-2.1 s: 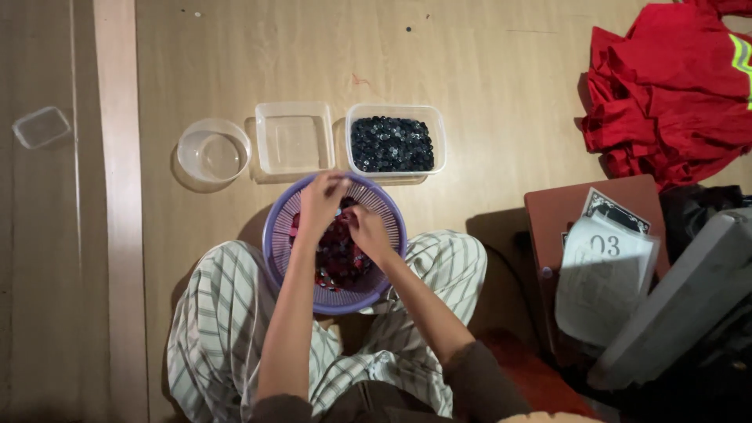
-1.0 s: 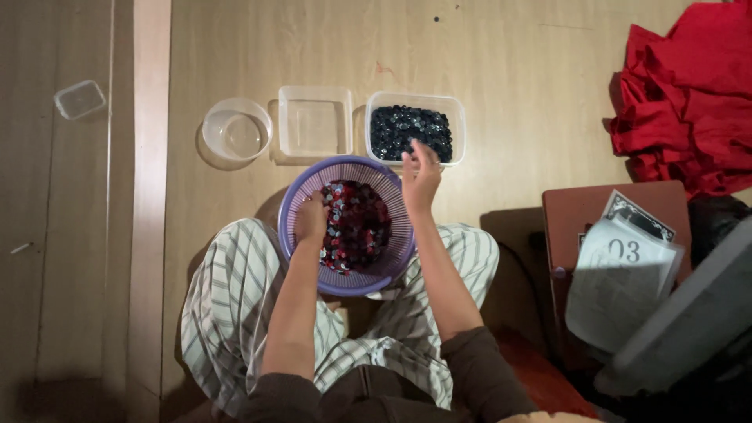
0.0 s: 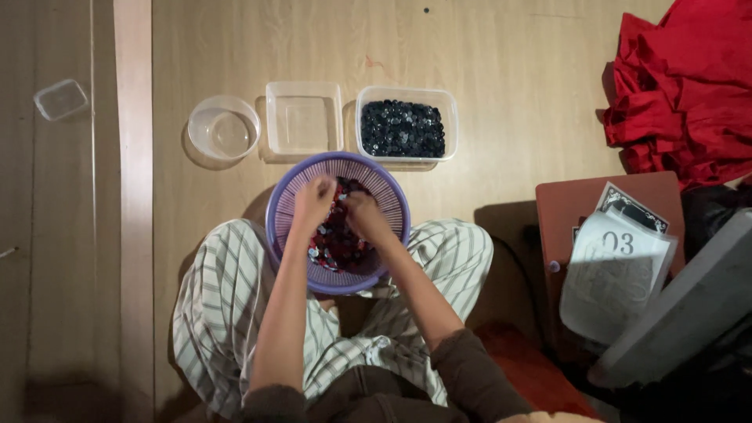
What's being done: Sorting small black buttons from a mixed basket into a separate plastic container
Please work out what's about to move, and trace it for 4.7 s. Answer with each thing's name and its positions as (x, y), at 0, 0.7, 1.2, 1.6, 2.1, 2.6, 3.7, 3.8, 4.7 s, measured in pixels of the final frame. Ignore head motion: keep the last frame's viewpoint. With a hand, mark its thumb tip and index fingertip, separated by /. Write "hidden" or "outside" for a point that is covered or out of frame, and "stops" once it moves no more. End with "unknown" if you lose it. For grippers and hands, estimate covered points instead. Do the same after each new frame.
left hand: (335, 182)/(332, 181) (328, 221)/(322, 202) (334, 259)/(338, 238) (336, 255)/(335, 243) (321, 216)/(322, 220) (311, 204)/(311, 204) (343, 209)/(344, 201) stops
right hand: (347, 213)/(343, 203) (345, 247)/(346, 235) (347, 250)/(347, 249) (345, 210)/(341, 210) (351, 217)/(348, 216) (336, 210)/(333, 206) (353, 212)/(350, 203) stops

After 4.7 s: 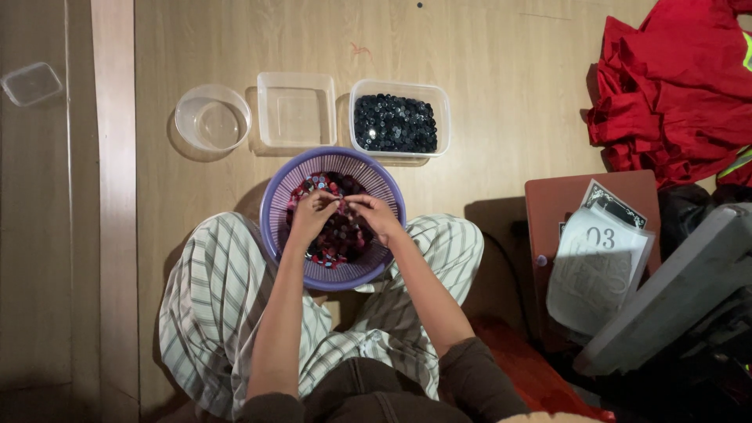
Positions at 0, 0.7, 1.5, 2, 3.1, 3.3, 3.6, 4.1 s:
left hand: (339, 203)/(335, 196) (341, 193)/(336, 188) (327, 229)/(320, 207) (341, 262)/(332, 230) (305, 188)/(325, 188) (312, 192)/(326, 188) (329, 197)/(330, 191) (337, 208)/(333, 187)
right hand: (352, 205)/(347, 196) (372, 172)/(361, 172) (342, 213)/(341, 206) (334, 252)/(343, 237) (353, 198)/(354, 182) (353, 199)/(352, 182) (341, 201)/(339, 190) (343, 201)/(344, 191)

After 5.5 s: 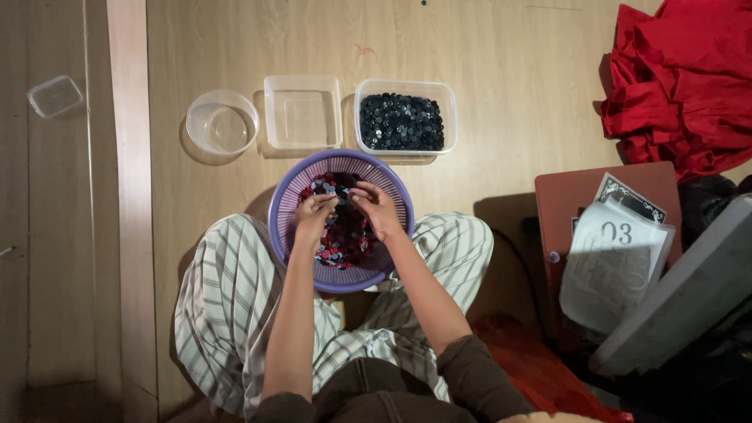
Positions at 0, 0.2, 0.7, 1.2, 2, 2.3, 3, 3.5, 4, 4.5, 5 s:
left hand: (338, 200)/(331, 195) (336, 199)/(332, 194) (391, 143)/(381, 126) (325, 195)/(321, 186) (342, 235)/(334, 211) (340, 213)/(333, 189) (339, 214)/(331, 187) (339, 209)/(328, 182) (355, 219)/(349, 198) (355, 217)/(353, 206) (343, 205)/(342, 201)
right hand: (352, 197)/(358, 182) (351, 198)/(355, 183) (348, 202)/(351, 204) (392, 152)/(389, 142) (344, 229)/(346, 220) (354, 212)/(353, 195) (362, 201)/(359, 183) (356, 208)/(367, 174) (353, 208)/(356, 184) (355, 209)/(354, 189) (371, 210)/(362, 186)

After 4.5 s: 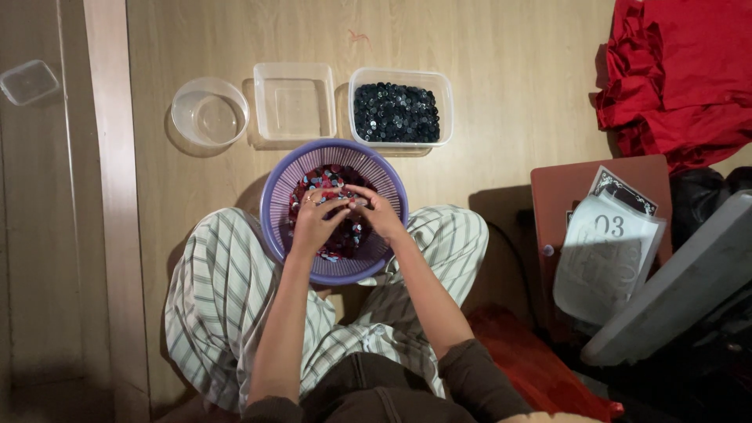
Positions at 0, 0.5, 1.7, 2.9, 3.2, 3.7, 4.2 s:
left hand: (351, 211)/(348, 201) (338, 200)/(338, 195) (355, 210)/(351, 206) (310, 205)/(310, 195) (311, 204)/(314, 195) (335, 243)/(328, 220) (331, 203)/(327, 195)
right hand: (351, 203)/(349, 182) (367, 204)/(358, 179) (367, 195)/(353, 187) (379, 174)/(397, 143) (376, 189)/(369, 172) (372, 197)/(365, 188) (369, 198)/(361, 192)

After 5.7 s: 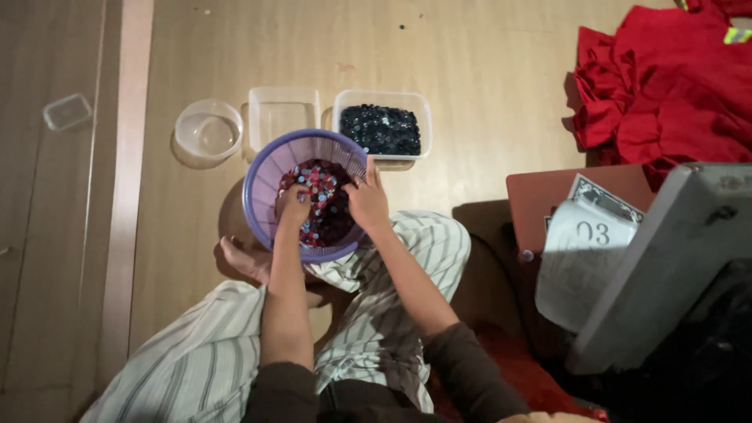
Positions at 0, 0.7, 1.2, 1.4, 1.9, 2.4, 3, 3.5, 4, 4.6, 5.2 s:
purple plastic basket: (310, 196) (307, 201) (298, 196) (306, 203) (286, 201) stops
left hand: (307, 197)/(307, 191) (307, 195)/(304, 191) (293, 195)/(294, 187) (294, 196)/(299, 192) (300, 211)/(304, 214) (278, 209)/(286, 205) (319, 195)/(319, 188) (283, 165)/(270, 154) (328, 137)/(325, 115) (286, 171)/(289, 162) (296, 201)/(298, 194)
right hand: (347, 195)/(343, 188) (342, 200)/(340, 196) (333, 198)/(332, 190) (325, 187)/(323, 186) (324, 191)/(316, 183) (353, 130)/(360, 128) (335, 180)/(328, 169) (299, 192)/(294, 186) (307, 188)/(306, 185) (348, 135)/(346, 115) (315, 191)/(312, 191)

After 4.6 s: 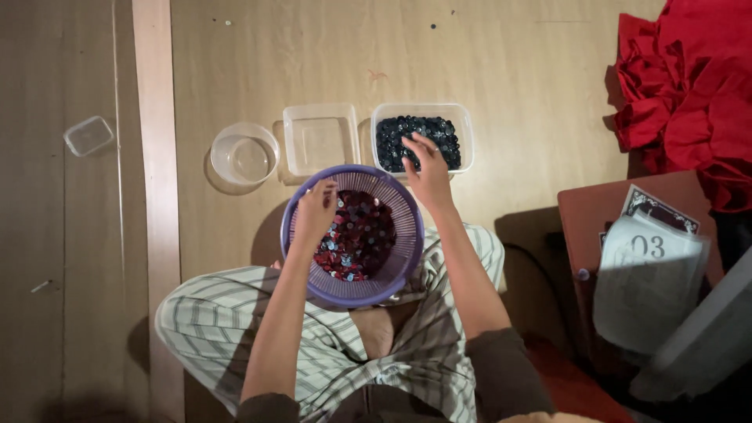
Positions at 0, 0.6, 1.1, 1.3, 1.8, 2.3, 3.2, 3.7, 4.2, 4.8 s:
left hand: (335, 195)/(338, 186) (339, 219)/(339, 211) (342, 223)/(340, 222) (337, 223)/(340, 227) (390, 160)/(386, 145) (335, 219)/(338, 215) (329, 226)/(327, 222) (336, 221)/(338, 215) (372, 170)/(369, 163) (329, 216)/(328, 213)
right hand: (403, 159)/(403, 140) (362, 212)/(358, 210) (368, 208)/(367, 205) (409, 162)/(412, 154) (370, 216)/(366, 205) (375, 222)/(372, 214) (344, 251)/(353, 236) (397, 172)/(410, 151) (383, 223)/(377, 212) (370, 239)/(367, 224)

